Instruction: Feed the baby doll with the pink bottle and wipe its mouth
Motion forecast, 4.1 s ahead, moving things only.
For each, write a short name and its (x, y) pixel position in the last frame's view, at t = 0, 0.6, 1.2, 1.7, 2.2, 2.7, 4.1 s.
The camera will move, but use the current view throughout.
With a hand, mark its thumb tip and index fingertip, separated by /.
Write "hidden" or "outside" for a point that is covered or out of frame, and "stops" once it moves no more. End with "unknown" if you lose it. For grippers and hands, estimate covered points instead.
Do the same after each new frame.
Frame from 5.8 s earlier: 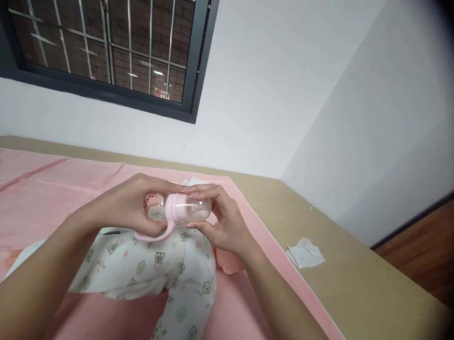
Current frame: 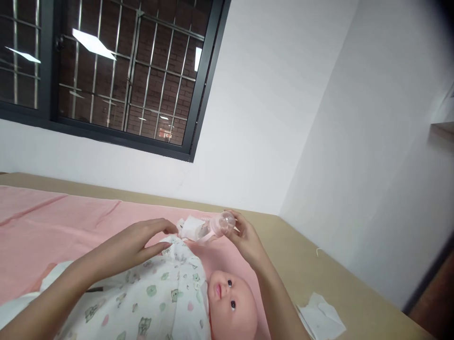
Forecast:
pink baby bottle with handles: (212, 229) (175, 258) (170, 260) (168, 260) (147, 223) (130, 231) (128, 235)
clear bottle cap: (227, 223) (200, 246) (196, 251) (195, 252) (237, 222) (228, 245) (227, 247)
left hand: (171, 241)/(178, 236) (170, 272)/(195, 230) (161, 270)/(185, 251) (153, 272)/(185, 251) (144, 231)/(151, 215) (125, 237)/(128, 224) unknown
right hand: (222, 227)/(224, 213) (193, 265)/(192, 227) (183, 266)/(186, 237) (183, 264)/(186, 238) (236, 225)/(237, 213) (231, 248)/(229, 237) (227, 242)/(229, 237)

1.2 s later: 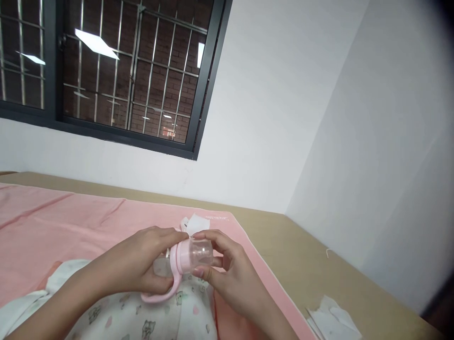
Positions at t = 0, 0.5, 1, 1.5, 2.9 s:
pink baby bottle with handles: (175, 262) (172, 262) (151, 222) (134, 230) (133, 234)
clear bottle cap: (201, 254) (201, 255) (243, 222) (233, 245) (233, 247)
left hand: (165, 273)/(190, 253) (156, 275)/(190, 253) (147, 231)/(155, 215) (129, 237)/(132, 223) unknown
right hand: (187, 270)/(190, 239) (188, 269)/(190, 240) (243, 225)/(243, 213) (237, 248)/(235, 236) (232, 242)/(235, 236)

